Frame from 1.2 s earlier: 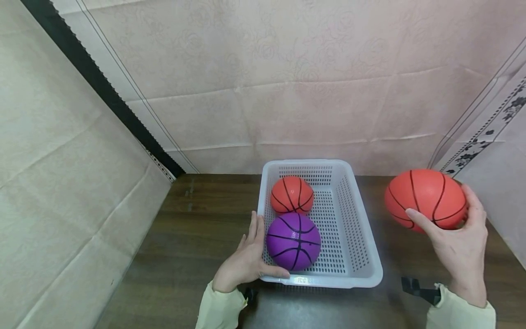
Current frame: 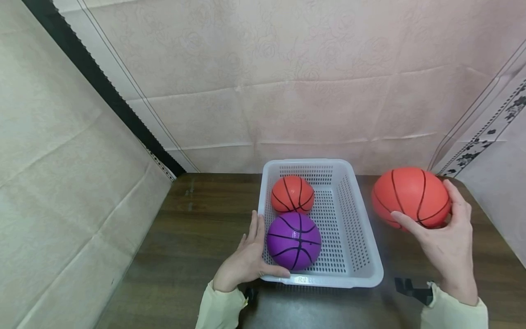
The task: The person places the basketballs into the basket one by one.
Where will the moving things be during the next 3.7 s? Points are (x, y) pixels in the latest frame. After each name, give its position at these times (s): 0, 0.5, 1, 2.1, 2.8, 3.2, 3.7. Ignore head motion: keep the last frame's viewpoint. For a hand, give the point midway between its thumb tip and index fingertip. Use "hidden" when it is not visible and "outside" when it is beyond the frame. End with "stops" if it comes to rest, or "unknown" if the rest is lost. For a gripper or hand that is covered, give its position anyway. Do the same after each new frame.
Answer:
large orange-red basketball: (411, 198) (397, 199) (384, 200) (373, 207) (333, 202) stops
right hand: (420, 198) (404, 199) (389, 202) (378, 208) (384, 203) (380, 205) (370, 210)

